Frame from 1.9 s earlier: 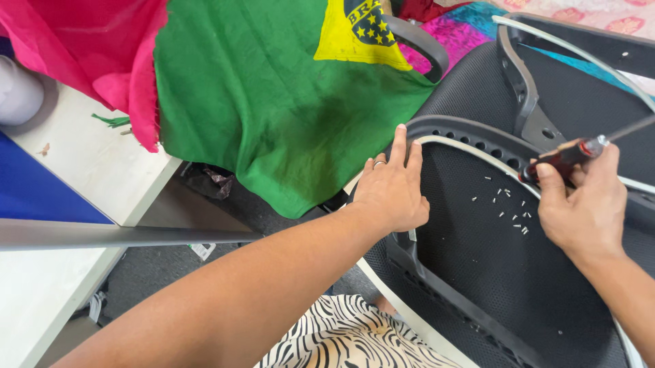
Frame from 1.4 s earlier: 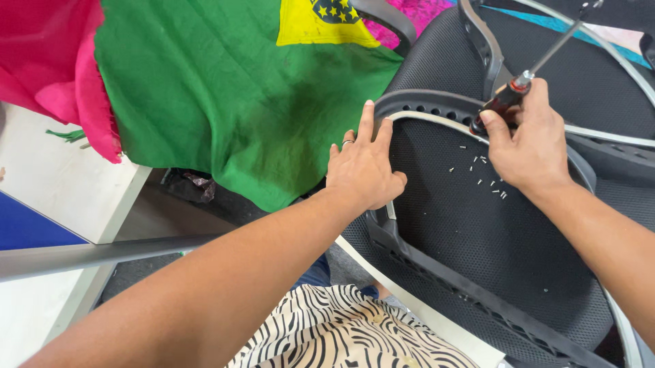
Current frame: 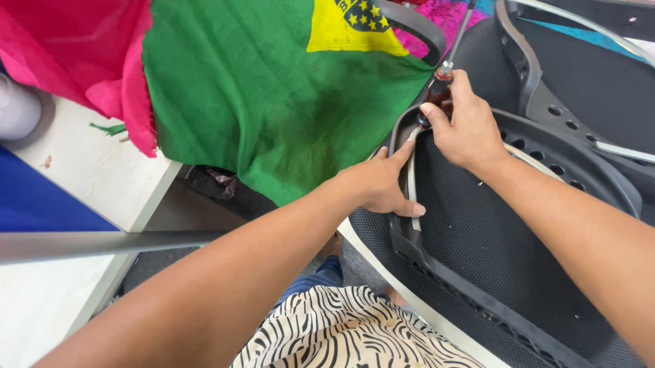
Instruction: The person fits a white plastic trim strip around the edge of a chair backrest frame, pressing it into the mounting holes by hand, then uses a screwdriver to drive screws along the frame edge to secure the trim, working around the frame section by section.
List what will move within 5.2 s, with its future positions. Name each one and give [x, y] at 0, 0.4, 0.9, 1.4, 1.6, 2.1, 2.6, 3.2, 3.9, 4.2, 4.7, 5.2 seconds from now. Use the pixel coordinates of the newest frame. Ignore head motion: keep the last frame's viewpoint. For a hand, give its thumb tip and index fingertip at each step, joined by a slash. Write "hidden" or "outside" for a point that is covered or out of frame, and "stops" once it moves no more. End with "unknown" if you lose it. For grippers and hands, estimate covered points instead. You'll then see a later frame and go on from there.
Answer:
screwdriver with red and black handle: [443, 75] [447, 91] [505, 78] [554, 106] [598, 129] [643, 198] [570, 231] [566, 229] [572, 233] [569, 227] [569, 222] [568, 221]
dark gray plastic chair frame with holes: [517, 131] [514, 132] [489, 117] [506, 134] [524, 145] [568, 160] [565, 159] [561, 156] [570, 158] [566, 158] [565, 155] [549, 147]
curved white plastic trim strip: [512, 151] [512, 153] [480, 138] [502, 156] [525, 171] [561, 192] [556, 190] [553, 190] [562, 190] [557, 190] [556, 185] [544, 179]
left hand: [422, 220]/[410, 136] [414, 220]/[409, 131] [417, 217]/[406, 129] [413, 225]/[403, 139] [412, 227]/[406, 139] [494, 197]/[528, 147] [501, 167]/[509, 154] [503, 162]/[499, 159] [491, 162]/[505, 156] [518, 171]/[520, 168] [482, 171]/[500, 157] [408, 235]/[405, 228]
right hand: [425, 109]/[438, 84] [427, 118]/[441, 94] [472, 108]/[493, 89] [521, 139]/[546, 119] [557, 161]/[584, 147] [624, 209]/[627, 212] [579, 234]/[586, 222] [574, 230]/[582, 210] [576, 231]/[580, 212] [572, 228]/[576, 208] [569, 227]/[575, 205] [564, 227]/[571, 205]

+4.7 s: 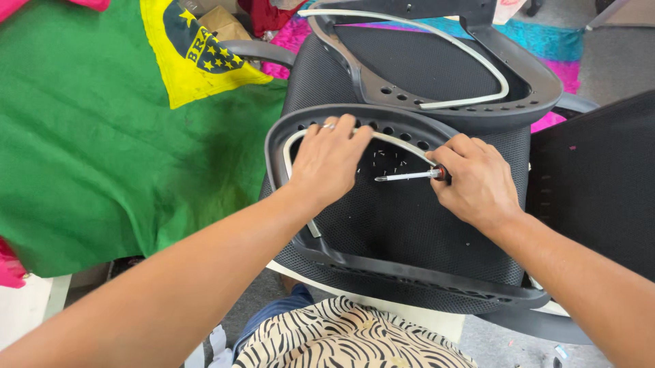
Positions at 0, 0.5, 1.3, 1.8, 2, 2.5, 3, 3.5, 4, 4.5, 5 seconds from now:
screwdriver with red and black handle: [435, 173] [435, 172] [438, 173] [439, 172] [442, 175] stops
dark gray plastic chair frame with holes: [404, 124] [389, 122] [400, 123] [392, 123] [390, 125] [386, 121] [390, 120] [393, 121] [401, 125] [398, 125] [394, 124]
left hand: [355, 159]/[363, 143] [320, 236]/[319, 231] [309, 213]/[315, 209] [331, 247]/[322, 237] [336, 249]/[328, 238] [343, 262]/[333, 246] [319, 219]/[322, 210] [321, 202]/[324, 181] [316, 175]/[316, 129] [311, 181]/[303, 138] [314, 187]/[305, 141]

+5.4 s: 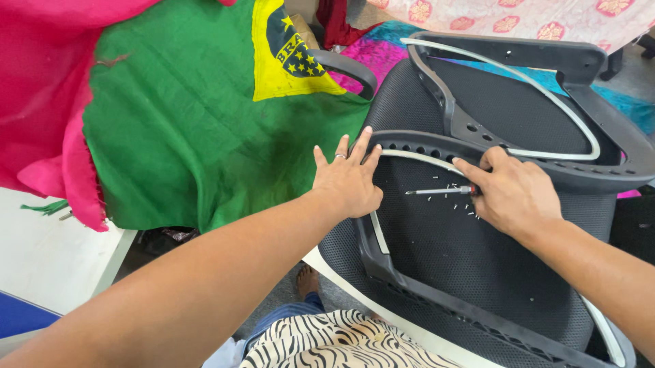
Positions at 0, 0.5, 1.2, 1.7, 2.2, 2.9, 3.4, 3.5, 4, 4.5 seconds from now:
screwdriver with red and black handle: [466, 190] [449, 192] [444, 191] [441, 189] [436, 186] [434, 176] [415, 173] [411, 174] [413, 177] [483, 211]
dark gray plastic chair frame with holes: [461, 150] [453, 149] [453, 147] [453, 145] [455, 143] [450, 140] [450, 142] [450, 143] [454, 147] [471, 157]
curved white plastic trim strip: [450, 167] [434, 163] [433, 161] [431, 158] [431, 158] [435, 158] [413, 154] [411, 155] [412, 159] [473, 181]
left hand: [373, 191]/[374, 147] [384, 185]/[365, 147] [379, 201]/[369, 152] [377, 201]/[376, 150] [378, 201]/[376, 151] [376, 200]/[375, 147] [378, 207]/[378, 149] [379, 203]/[379, 147] [375, 197]/[377, 149] [373, 197]/[371, 145]
right hand: [474, 195]/[457, 164] [462, 196]/[438, 161] [462, 191]/[437, 161] [460, 189]/[438, 157] [452, 186]/[437, 156] [452, 179]/[447, 162] [432, 174]/[419, 153] [429, 177]/[416, 154] [430, 181]/[417, 157] [497, 217]/[483, 181]

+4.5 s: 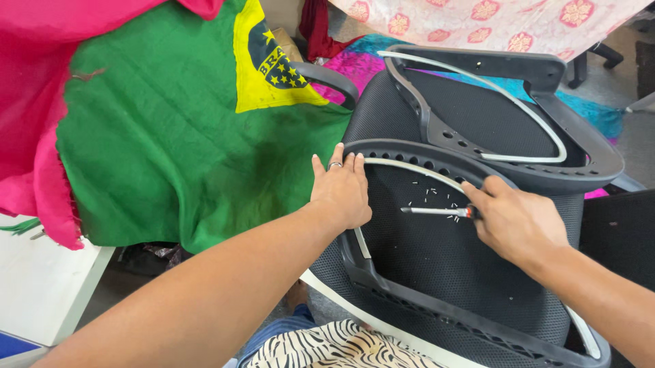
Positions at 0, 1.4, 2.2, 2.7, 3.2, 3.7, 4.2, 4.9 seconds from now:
screwdriver with red and black handle: [465, 213] [482, 197] [479, 202] [467, 198] [436, 181] [462, 203] [484, 222] [478, 213]
dark gray plastic chair frame with holes: [450, 160] [448, 155] [442, 152] [442, 153] [438, 150] [445, 155] stops
curved white plastic trim strip: [453, 184] [454, 179] [448, 175] [447, 176] [418, 165] [441, 174] [451, 179] [450, 182]
right hand: [478, 217]/[464, 183] [468, 201]/[474, 188] [471, 204]/[471, 185] [465, 199]/[462, 181] [446, 185]/[418, 160] [472, 217]/[448, 175] [497, 230]/[477, 196] [479, 217]/[480, 203]

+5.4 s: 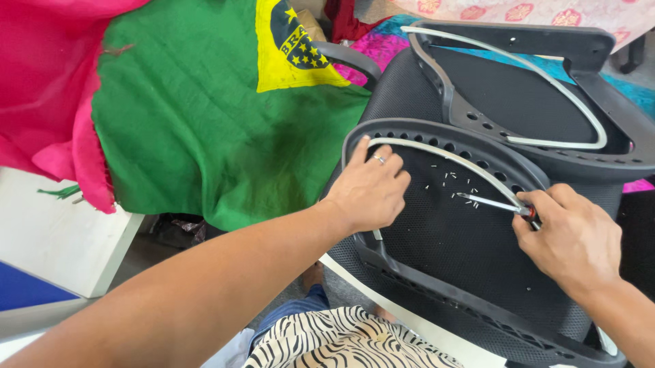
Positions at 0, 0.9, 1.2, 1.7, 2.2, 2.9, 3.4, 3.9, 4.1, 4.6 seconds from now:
screwdriver with red and black handle: [523, 211] [525, 211] [526, 207] [520, 207] [502, 196] [484, 187] [476, 190] [482, 188] [487, 199] [473, 196]
curved white plastic trim strip: [475, 168] [469, 167] [469, 166] [473, 164] [465, 162] [463, 162] [458, 161] [471, 164] [468, 162] [469, 168]
left hand: [399, 198]/[394, 181] [424, 257]/[401, 259] [419, 258]/[399, 252] [396, 218]/[384, 217] [394, 219]/[380, 221] [392, 223]/[377, 224] [392, 223]/[380, 224] [409, 186]/[412, 161] [401, 174]/[427, 150] [432, 156]/[434, 151]
right hand: [519, 216]/[523, 199] [518, 215]/[526, 205] [518, 212]/[526, 203] [516, 214]/[516, 192] [501, 203]/[496, 179] [487, 191]/[477, 167] [490, 196]/[463, 159] [489, 195]/[480, 164] [491, 194]/[485, 168] [484, 195]/[483, 178]

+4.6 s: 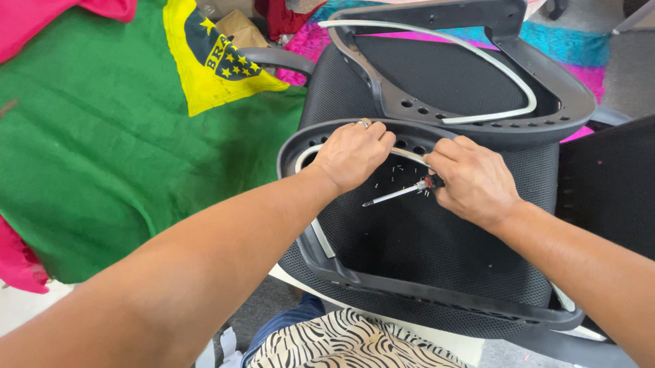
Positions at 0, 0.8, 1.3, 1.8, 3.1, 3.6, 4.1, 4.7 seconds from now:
screwdriver with red and black handle: [424, 184] [406, 178] [397, 173] [383, 172] [396, 170] [404, 172] [422, 178] [427, 178]
dark gray plastic chair frame with holes: [411, 134] [398, 133] [397, 131] [391, 130] [398, 129] [403, 130] stops
curved white plastic trim strip: [414, 156] [399, 156] [391, 152] [379, 151] [393, 151] [401, 151] [412, 154] [413, 151]
left hand: [378, 152]/[379, 146] [344, 156]/[344, 151] [331, 155]/[333, 149] [334, 155]/[336, 152] [347, 157]/[350, 149] [356, 154]/[356, 152] [324, 158]/[321, 160] [332, 172]/[328, 169]
right hand: [434, 180]/[429, 165] [421, 176]/[417, 164] [411, 171]/[401, 154] [401, 168]/[394, 159] [415, 168]/[408, 154] [422, 171]/[420, 165] [440, 180]/[428, 161] [439, 178]/[428, 155]

